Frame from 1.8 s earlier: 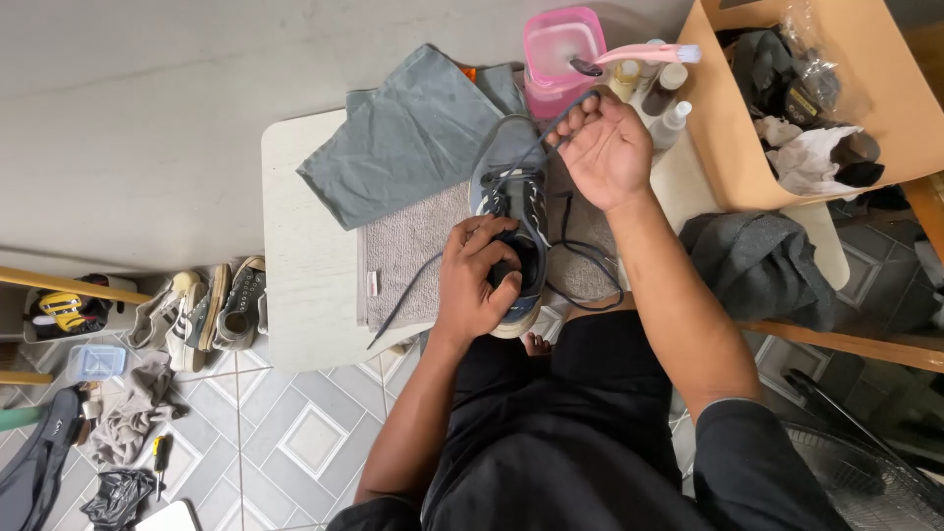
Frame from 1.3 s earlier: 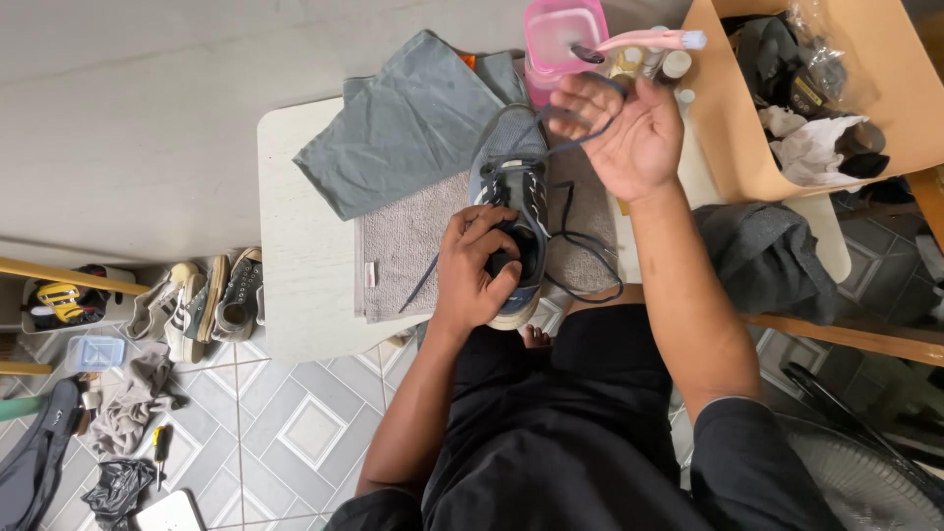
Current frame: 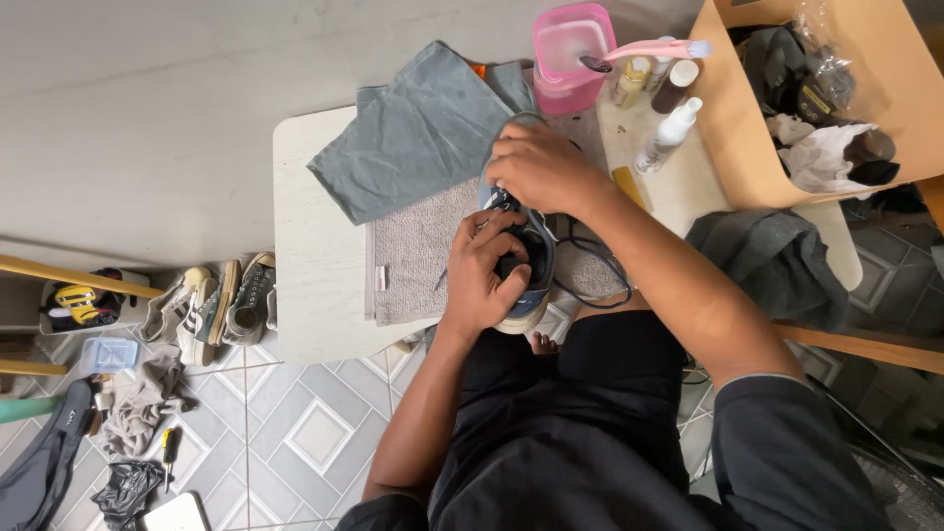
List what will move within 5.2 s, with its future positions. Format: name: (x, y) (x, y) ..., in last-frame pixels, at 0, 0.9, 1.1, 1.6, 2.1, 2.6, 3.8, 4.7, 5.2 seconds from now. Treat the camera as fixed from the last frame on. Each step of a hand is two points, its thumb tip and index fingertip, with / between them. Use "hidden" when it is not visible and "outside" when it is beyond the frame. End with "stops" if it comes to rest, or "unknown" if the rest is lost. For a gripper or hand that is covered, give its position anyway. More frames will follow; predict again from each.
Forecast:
dark navy shoelace: (568, 239) (579, 129) (585, 173) (568, 208) (574, 232) (573, 215) (579, 217) (573, 227) (574, 217)
right hand: (500, 183)/(495, 188) (610, 27)/(604, 38) (551, 63)/(542, 71) (478, 80)/(462, 84) (608, 197)/(628, 187) (568, 151)/(577, 155) (508, 166)/(503, 150) (499, 172)/(547, 161) (532, 169)/(547, 173)

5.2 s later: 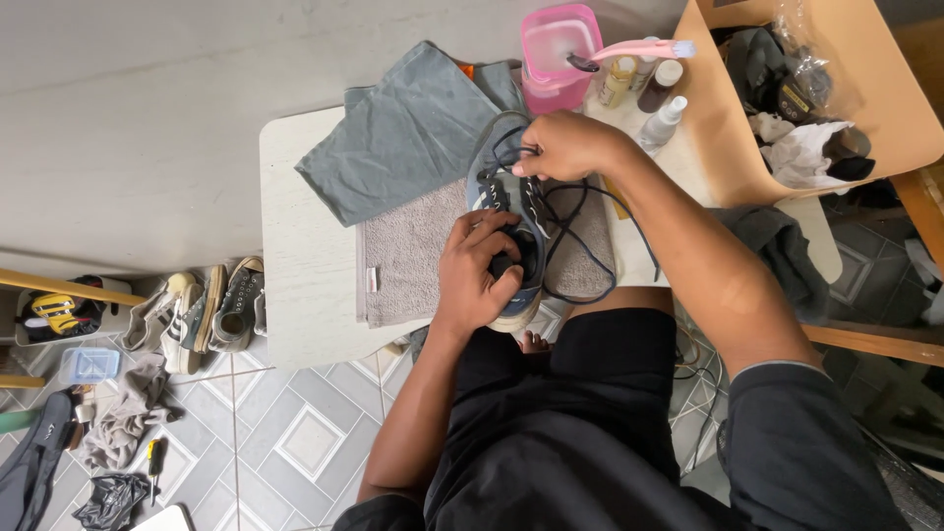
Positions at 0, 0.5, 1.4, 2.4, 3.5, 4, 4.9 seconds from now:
dark navy shoelace: (565, 214) (563, 214) (568, 191) (564, 165) (577, 205) (568, 212) (556, 205)
right hand: (523, 167)/(537, 170) (513, 152)/(537, 139) (512, 169)/(542, 166) (622, 158)/(625, 153) (544, 119)/(554, 128) (466, 117)/(473, 79) (523, 165)/(564, 165)

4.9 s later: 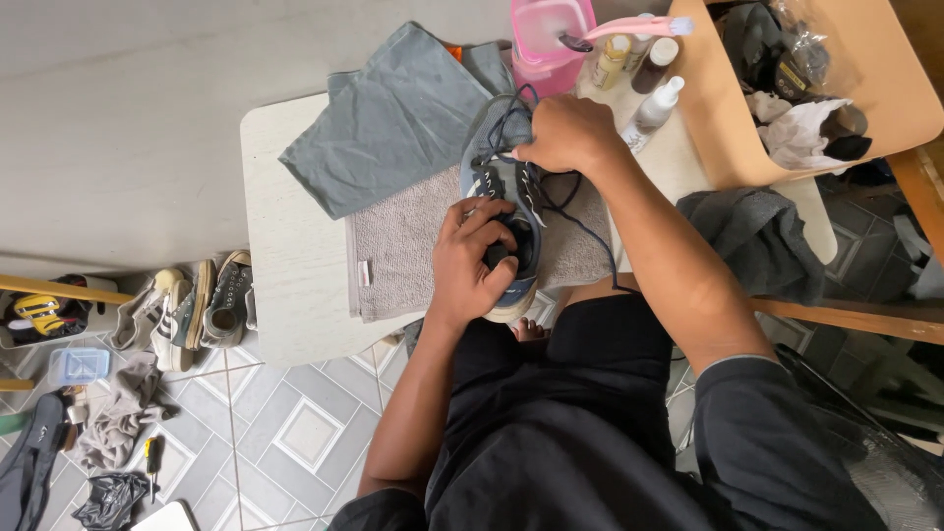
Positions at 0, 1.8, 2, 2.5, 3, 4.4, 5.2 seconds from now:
dark navy shoelace: (549, 192) (541, 133) (551, 136) (565, 136) (469, 225) (579, 195) (443, 230)
blue-grey sneaker: (501, 196) (497, 191) (497, 189) (498, 189) (510, 217) (495, 192) (496, 191)
right hand: (513, 151)/(555, 150) outside/(528, 10) (507, 19)/(514, 35) (608, 99)/(623, 94) (452, 167)/(449, 166) (645, 175)/(653, 162) (506, 146)/(528, 154)

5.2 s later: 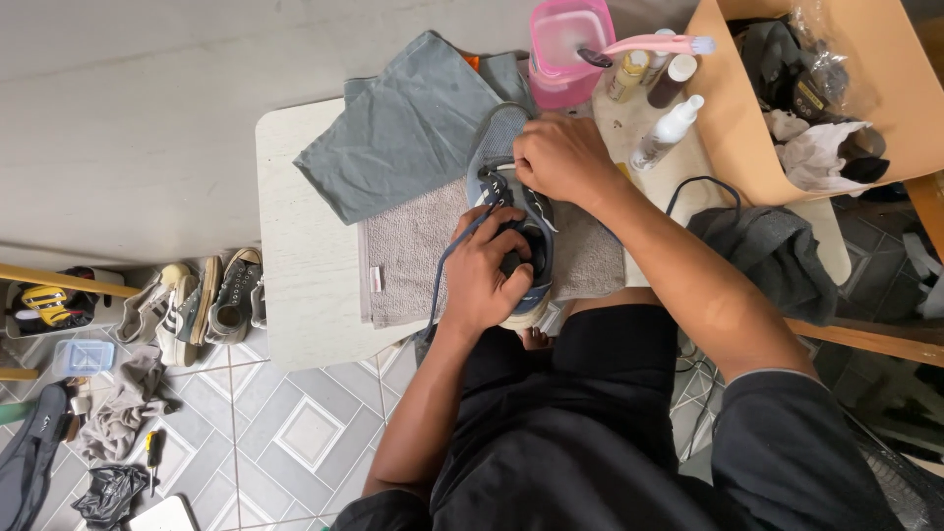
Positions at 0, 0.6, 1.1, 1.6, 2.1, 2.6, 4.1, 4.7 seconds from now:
dark navy shoelace: (457, 240) (457, 237) (506, 157) (465, 228) (487, 185) (476, 217) (474, 210) (478, 196)
right hand: (523, 159)/(545, 169) (521, 165)/(537, 172) (518, 158)/(516, 148) (496, 163)/(509, 168) (520, 137)/(523, 129) (495, 160)/(507, 164) (495, 160)/(482, 158) (512, 133)/(502, 118)

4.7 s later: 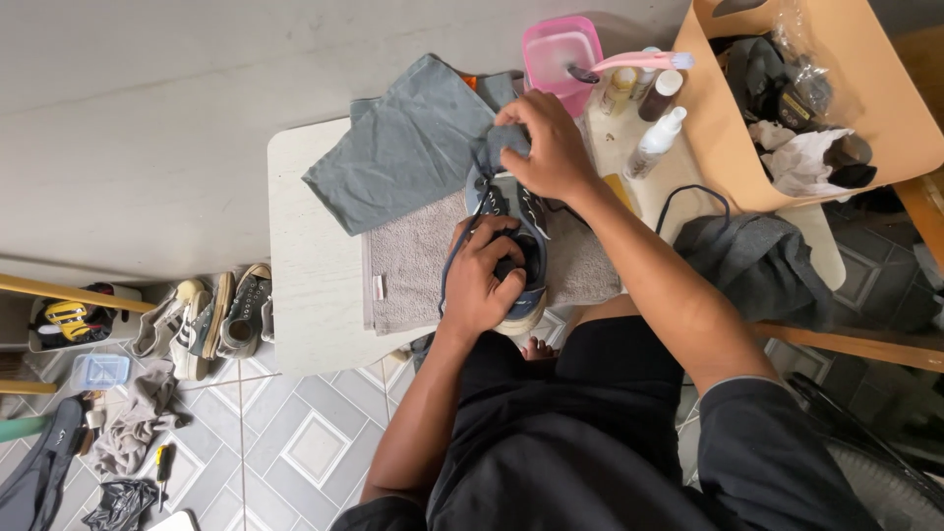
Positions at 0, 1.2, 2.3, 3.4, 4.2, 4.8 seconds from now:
dark navy shoelace: (475, 209) (469, 228) (470, 225) (476, 224) (474, 228) (506, 145)
right hand: (506, 150)/(496, 136) (492, 179)/(492, 180) (498, 158)/(508, 153) (498, 147)/(507, 149) (499, 183)/(503, 182) (539, 98)/(535, 105)

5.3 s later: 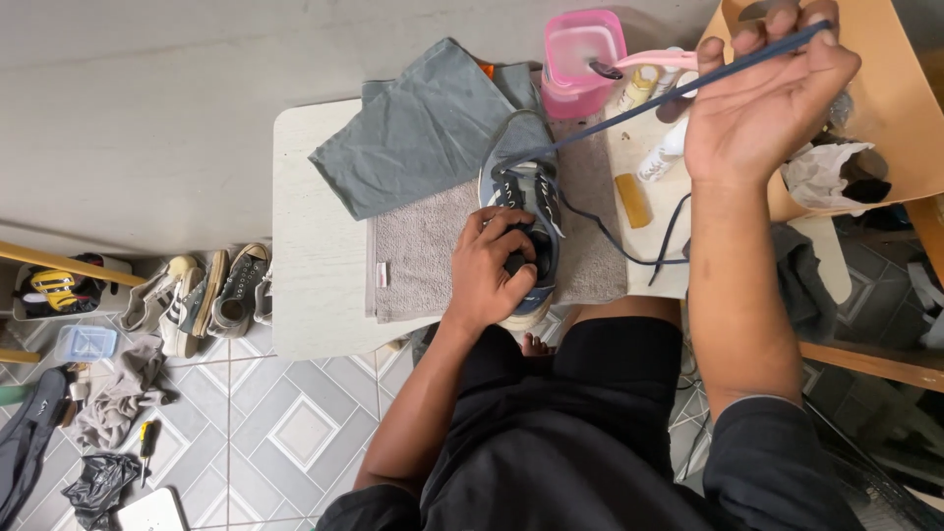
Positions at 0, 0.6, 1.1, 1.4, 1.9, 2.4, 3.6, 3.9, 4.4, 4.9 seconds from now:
dark navy shoelace: (627, 115) (580, 225) (579, 189) (595, 217) (593, 233) (588, 229) (572, 218) stops
right hand: (811, 47)/(795, 39) (502, 164)/(484, 120) (558, 58)/(555, 57) (572, 170)/(564, 163) (542, 176)/(549, 182) (531, 160)/(562, 173) (549, 169)/(555, 160) (572, 144)/(570, 139) (564, 162)/(569, 157) (553, 167)/(568, 180)

